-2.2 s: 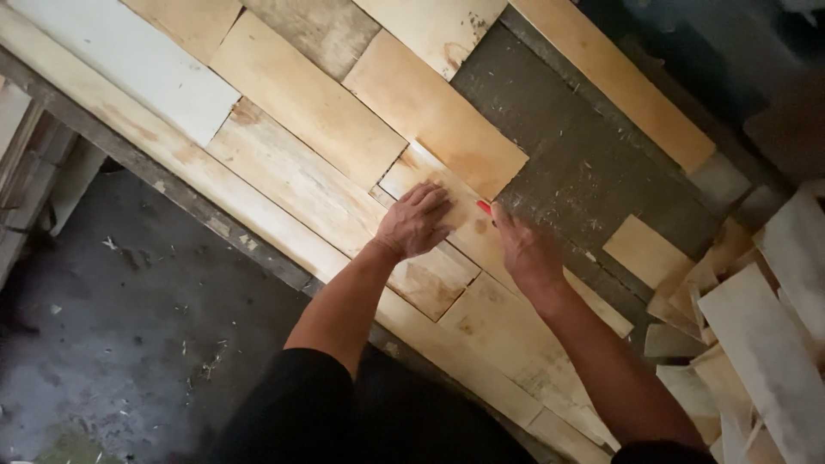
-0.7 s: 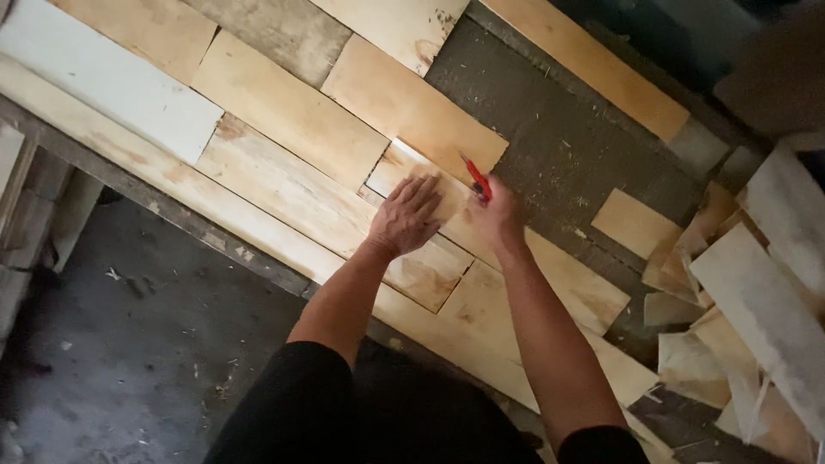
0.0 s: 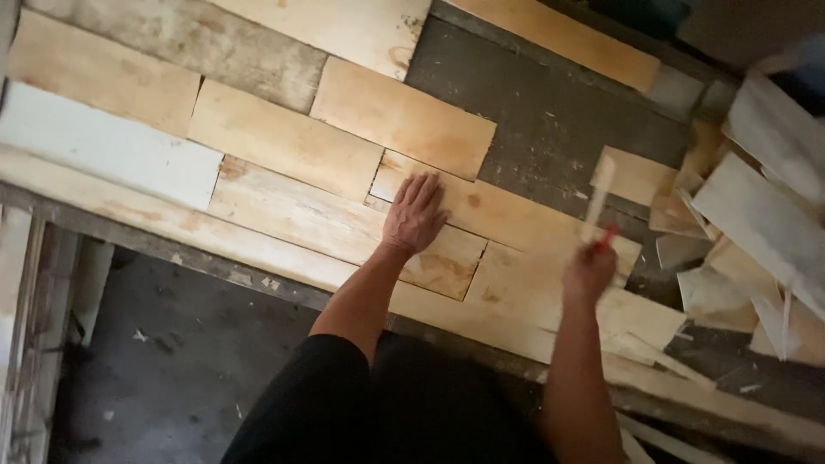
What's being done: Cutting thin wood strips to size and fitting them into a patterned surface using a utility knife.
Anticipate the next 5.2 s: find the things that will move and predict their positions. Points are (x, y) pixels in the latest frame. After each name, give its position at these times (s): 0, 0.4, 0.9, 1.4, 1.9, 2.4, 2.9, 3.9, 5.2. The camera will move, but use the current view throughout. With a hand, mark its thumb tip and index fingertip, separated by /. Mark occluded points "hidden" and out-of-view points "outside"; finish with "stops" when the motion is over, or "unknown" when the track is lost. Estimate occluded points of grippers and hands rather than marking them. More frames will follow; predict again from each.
red utility knife: (608, 237) (646, 354) (652, 344) (617, 257) (615, 254) (617, 254) (612, 339) (628, 322) (706, 339)
pale wood strip with a knot: (503, 218) (495, 209) (490, 203) (496, 204) (496, 204) (493, 204) stops
thin wood sliver: (599, 196) (632, 337) (642, 323) (642, 323) (642, 323) (642, 323) (642, 323) (642, 323) hidden
left hand: (448, 214)/(440, 185) (438, 205)/(432, 176) (381, 190)/(364, 152) (384, 191)/(372, 147) (382, 190)/(372, 145) (381, 189)/(369, 144) (416, 243)/(408, 198) (499, 322)/(508, 287) (553, 303)/(556, 261)
right hand: (590, 241)/(593, 245) (636, 343)/(641, 358) (638, 337)/(642, 341) (600, 268)/(620, 256) (599, 258)/(618, 250) (600, 266)/(618, 255) (591, 337)/(594, 342) (624, 335)/(632, 328) (718, 360)/(717, 346)

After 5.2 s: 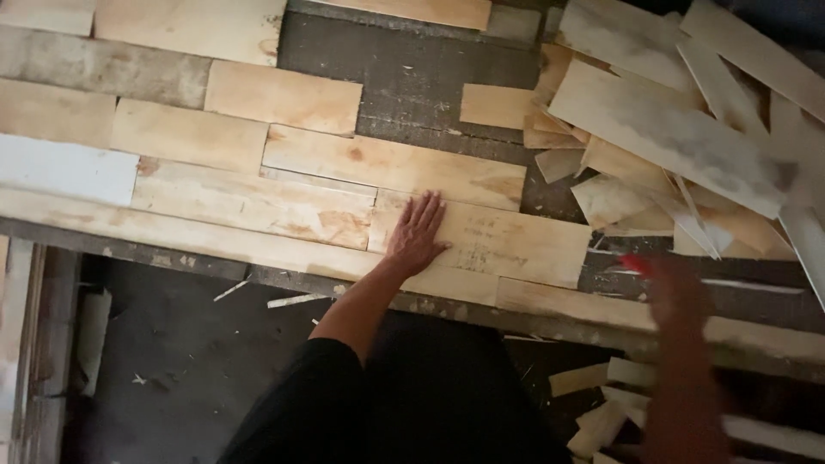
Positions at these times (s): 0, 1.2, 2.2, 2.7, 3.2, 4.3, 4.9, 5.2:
red utility knife: (634, 263) (661, 159) (682, 207) (487, 214) (525, 155) (516, 83) (512, 72) (512, 72)
long grey-stained wood strip: (668, 137) (668, 137) (653, 147) (459, 156) (402, 153) (422, 76) stops
left hand: (450, 244)/(441, 201) (394, 310)/(382, 279) (383, 256)/(389, 247) (306, 174)/(307, 160) (244, 143)/(245, 123) (258, 67)/(264, 46) (266, 66)/(273, 53) (265, 64)/(270, 48)
right hand: (650, 281)/(649, 268) (664, 173)/(678, 157) (670, 202)/(676, 200) (471, 218)/(479, 192) (500, 154)/(510, 147) (494, 94)/(509, 80) (486, 86)/(512, 69) (483, 85)/(506, 76)

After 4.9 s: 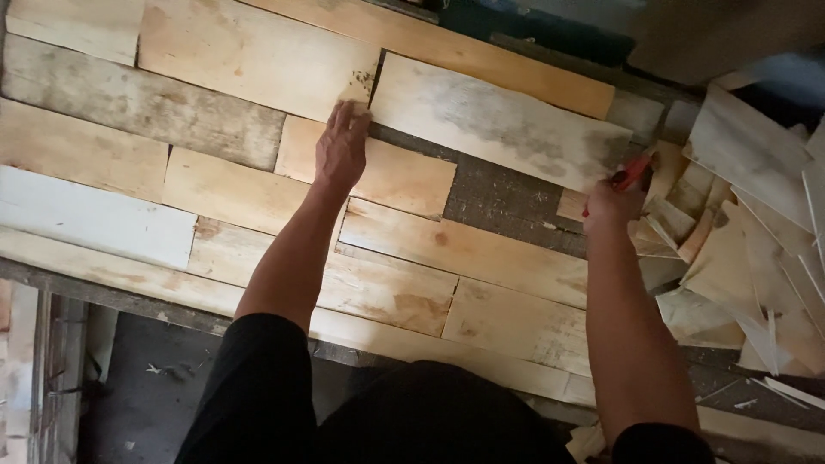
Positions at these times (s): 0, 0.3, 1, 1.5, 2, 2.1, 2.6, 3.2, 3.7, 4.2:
red utility knife: (633, 171) (630, 168) (618, 166) (620, 170) (596, 208) (591, 215) (576, 232) (597, 187) (609, 194) (717, 378)
long grey-stained wood strip: (499, 122) (497, 120) (490, 122) (486, 120) (488, 124) (486, 124) (483, 126) (484, 126) (492, 132) (776, 229)
short tan wood piece: (574, 206) (574, 206) (574, 206) (574, 206) (574, 206) (569, 216) (571, 230) (576, 222) stops
right hand: (601, 180)/(631, 165) (594, 175)/(617, 166) (599, 176)/(608, 175) (604, 180)/(613, 178) (591, 223)/(603, 196) (584, 225)/(602, 198) (569, 253)/(601, 204) (577, 199)/(592, 198) (584, 200)/(588, 204) (710, 358)/(705, 353)

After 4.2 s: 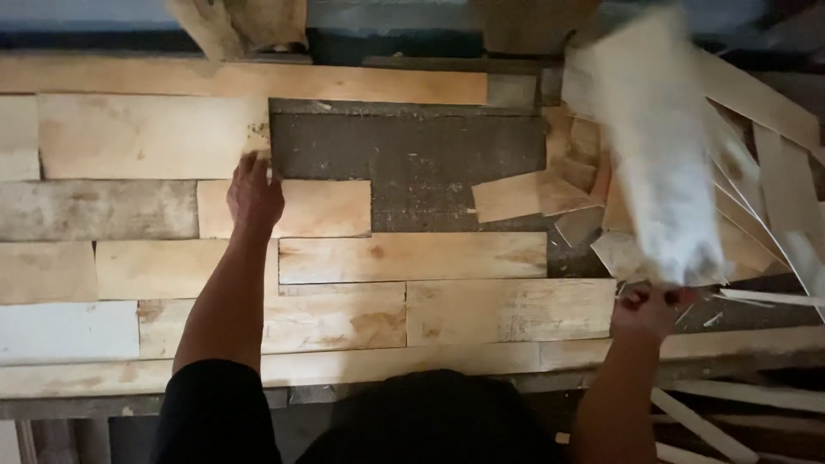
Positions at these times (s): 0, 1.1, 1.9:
red utility knife: (673, 296) (608, 151) (574, 208)
long grey-stained wood strip: (660, 148) (756, 212) (756, 212)
wide greyish wood sheet: (580, 84) (580, 84) (603, 147)
left hand: (275, 174)/(265, 158) (311, 199)/(280, 166) (400, 228)/(396, 218)
right hand: (661, 280)/(656, 277) (587, 147)/(590, 145) (544, 200)/(549, 198)

